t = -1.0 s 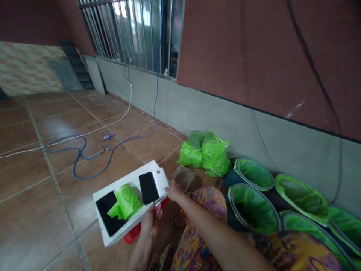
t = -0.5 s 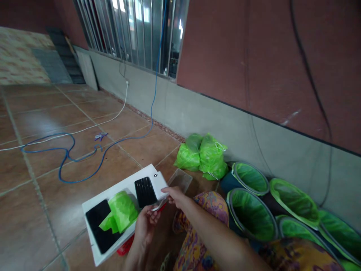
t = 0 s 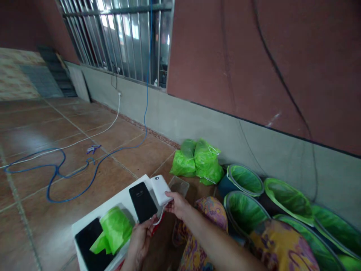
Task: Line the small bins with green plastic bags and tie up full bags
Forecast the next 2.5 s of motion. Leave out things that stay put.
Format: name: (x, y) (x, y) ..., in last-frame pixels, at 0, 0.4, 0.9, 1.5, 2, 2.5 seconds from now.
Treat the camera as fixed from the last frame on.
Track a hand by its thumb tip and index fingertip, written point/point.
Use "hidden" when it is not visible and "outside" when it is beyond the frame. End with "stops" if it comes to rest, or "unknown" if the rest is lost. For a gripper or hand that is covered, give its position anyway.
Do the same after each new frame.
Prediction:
black smartphone: (143, 202) (167, 205) (171, 208) (173, 201) (174, 201) (182, 204)
white power bank with cable: (184, 204) (224, 214) (244, 245) (243, 249) outside outside
left hand: (157, 219)/(153, 215) (195, 235)/(186, 224) (204, 232)/(194, 220) (201, 226)/(197, 218) (202, 229)/(196, 221) (212, 240)/(204, 230)

